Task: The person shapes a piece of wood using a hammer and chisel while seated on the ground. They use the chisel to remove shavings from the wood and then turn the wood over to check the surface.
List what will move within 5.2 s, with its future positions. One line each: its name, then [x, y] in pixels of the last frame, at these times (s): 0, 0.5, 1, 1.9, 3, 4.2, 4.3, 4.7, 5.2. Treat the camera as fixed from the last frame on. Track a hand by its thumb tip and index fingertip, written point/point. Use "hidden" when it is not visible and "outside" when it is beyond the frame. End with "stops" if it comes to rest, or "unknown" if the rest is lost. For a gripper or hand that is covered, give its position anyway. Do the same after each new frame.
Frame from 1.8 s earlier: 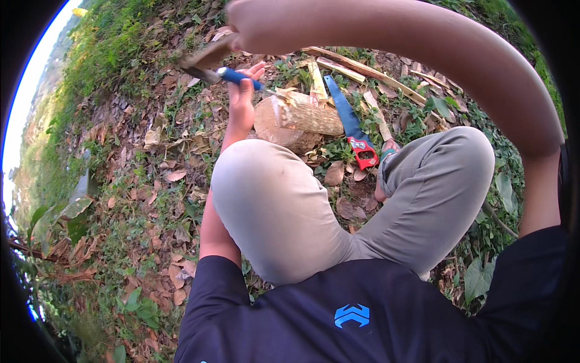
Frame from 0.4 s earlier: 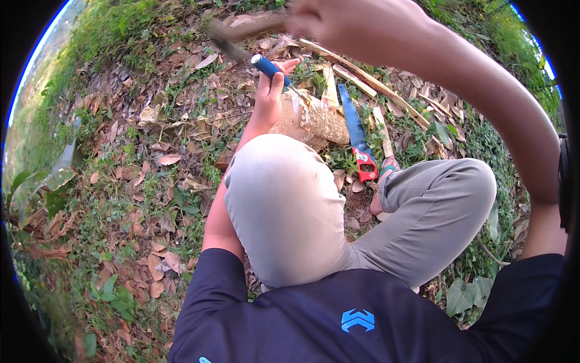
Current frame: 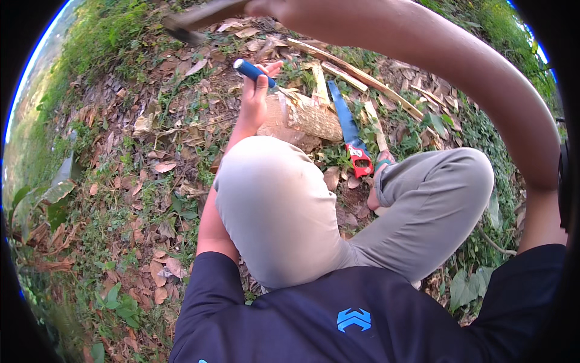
wooden-handled hammer: [213, 14] [229, 22] [248, 23] [240, 27] [418, 127] hidden hidden hidden hidden
blue-handled chisel: [266, 80] [266, 82] [265, 83] [267, 83] [296, 63] [380, 85] [405, 119] [392, 105] hidden
bark-covered wood slab: [313, 116] [313, 116] [313, 116] [313, 116] [313, 116] [331, 109] [352, 129] [344, 116] [332, 114]
left hand: [262, 71]/[268, 68] [262, 72]/[267, 70] [261, 72]/[266, 71] [263, 76]/[266, 74] [296, 61]/[294, 60] [342, 80]/[345, 79] [343, 85]/[348, 84] [332, 89]/[339, 85] [321, 84]/[326, 81]
right hand: [285, 20]/[301, 21] [290, 27]/[300, 25] [298, 31]/[300, 26] [291, 31]/[295, 29] [420, 137]/[421, 128] [379, 86]/[383, 89] [397, 109]/[397, 109] [397, 114]/[396, 101] [374, 104]/[373, 95]

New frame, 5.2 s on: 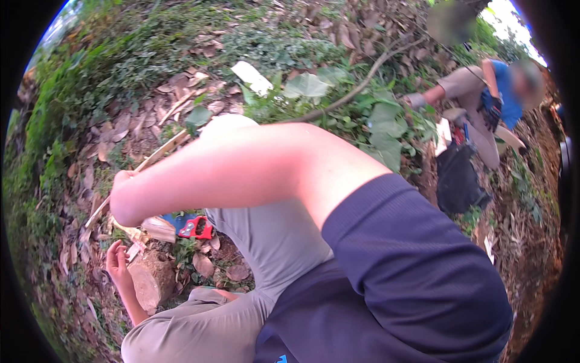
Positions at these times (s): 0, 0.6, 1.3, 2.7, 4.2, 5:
blue-handled chisel: hidden hidden [169, 207] [164, 203] [171, 220] [189, 244]
bark-covered wood slab: [159, 229] [157, 243] [156, 258] [156, 250] [161, 251] [161, 244]
left hand: [121, 246]/[121, 238] [114, 280]/[110, 273] [134, 330]/[132, 328] [131, 275]/[133, 274] stops
right hand: [142, 217]/[137, 210] [121, 206]/[114, 198] [171, 208]/[161, 208] [156, 214]/[167, 194] [163, 228]/[175, 211] [175, 256]/[189, 257]

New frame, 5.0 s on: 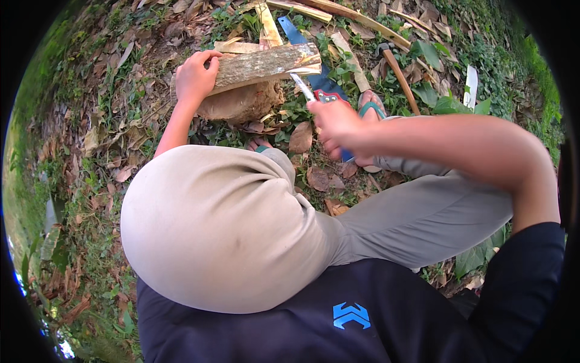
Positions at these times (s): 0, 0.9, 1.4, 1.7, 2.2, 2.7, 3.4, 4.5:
blue-handled chisel: [317, 107] [356, 76] [371, 66] stops
bark-covered wood slab: [261, 67] [247, 65] outside [552, 187] [496, 305] [465, 305] hidden hidden
thin curved wood slab: [470, 87] [470, 87] [470, 87] [470, 87] [470, 87] [470, 87] [470, 87] [456, 90]
left hand: [216, 58]/[219, 56] [211, 62]/[215, 57] [121, 90]/[120, 82] [136, 69]/[136, 59] [149, 33]/[152, 24] [132, 35]/[135, 25] [115, 53]/[118, 44] [133, 126]/[134, 121]
right hand: [307, 103]/[320, 122] [289, 75]/[260, 39] [460, 45]/outside [540, 224]/[553, 204] [476, 326]/[492, 319] [454, 320]/[460, 316] [518, 279]/[522, 274] [466, 121]/[472, 127]

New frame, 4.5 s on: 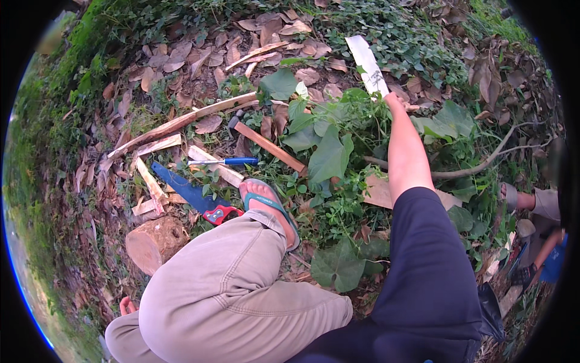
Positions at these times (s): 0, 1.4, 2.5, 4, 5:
thin curved wood slab: [369, 69] [244, 26] [288, 40] [391, 174] [443, 134]
left hand: [125, 282]/[124, 279] [128, 280]/[126, 276] [123, 272]/[122, 268] [99, 186]/[98, 180] [95, 226]/[94, 220]
right hand: [399, 96]/[412, 94] [365, 42]/[344, 20] [336, 113]/[349, 59] [367, 297]/[381, 256] [406, 240]/[425, 216]

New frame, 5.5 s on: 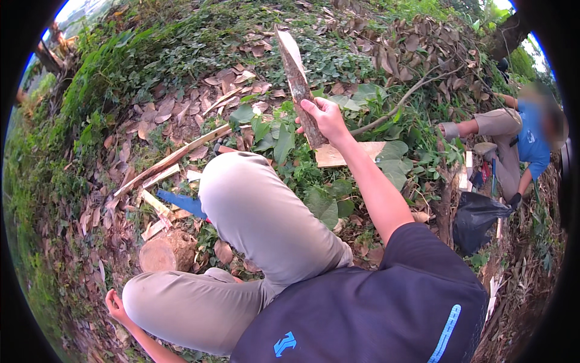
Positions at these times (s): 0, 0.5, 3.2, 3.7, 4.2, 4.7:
thin curved wood slab: [298, 83] [288, 80] [261, 92] stops
thick pale wood plank: [350, 153] [350, 153] [344, 154] [253, 71] [106, 217] [119, 208]
left hand: [112, 293]/[111, 290] [113, 301]/[111, 297] [114, 292]/[113, 287] [103, 274]/[101, 270] [88, 237]/[84, 228] [113, 210]/[111, 206]
right hand: [303, 100]/[301, 106] [284, 104]/[289, 99] [345, 156]/[341, 145] [253, 89]/[260, 96] [141, 228]/[144, 239] [149, 223]/[152, 234]

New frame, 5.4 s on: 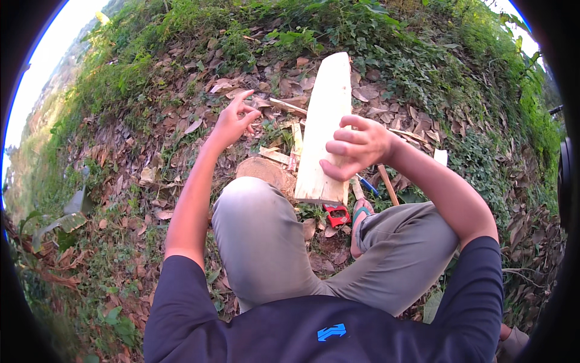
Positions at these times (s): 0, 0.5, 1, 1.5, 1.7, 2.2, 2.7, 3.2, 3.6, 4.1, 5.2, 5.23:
thick pale wood plank: [326, 129] [335, 109] [352, 88] [325, 65] [319, 77] [296, 104] [297, 106] [293, 105] [292, 106] [299, 112] [302, 117] [303, 116]
left hand: [258, 114]/[251, 92] [307, 94]/[314, 74] [294, 61]/[305, 61] [328, 69]/[274, 37] [313, 64]/[271, 43] [296, 79]/[258, 51] [276, 76]/[262, 58] [277, 78]/[259, 59] [280, 87]/[261, 60] [305, 113]/[281, 58] [294, 110]/[281, 66] [293, 109]/[283, 68]
right hand: [334, 148]/[328, 165] [347, 117]/[336, 115] [342, 89]/[336, 76] [317, 61]/[324, 46] [305, 69]/[309, 50] [303, 105]/[300, 73] [314, 98]/[308, 93] [312, 78]/[307, 72] [364, 56]/[356, 46] [301, 58]/[295, 64] [368, 62]/[369, 49] [371, 62]/[371, 49]

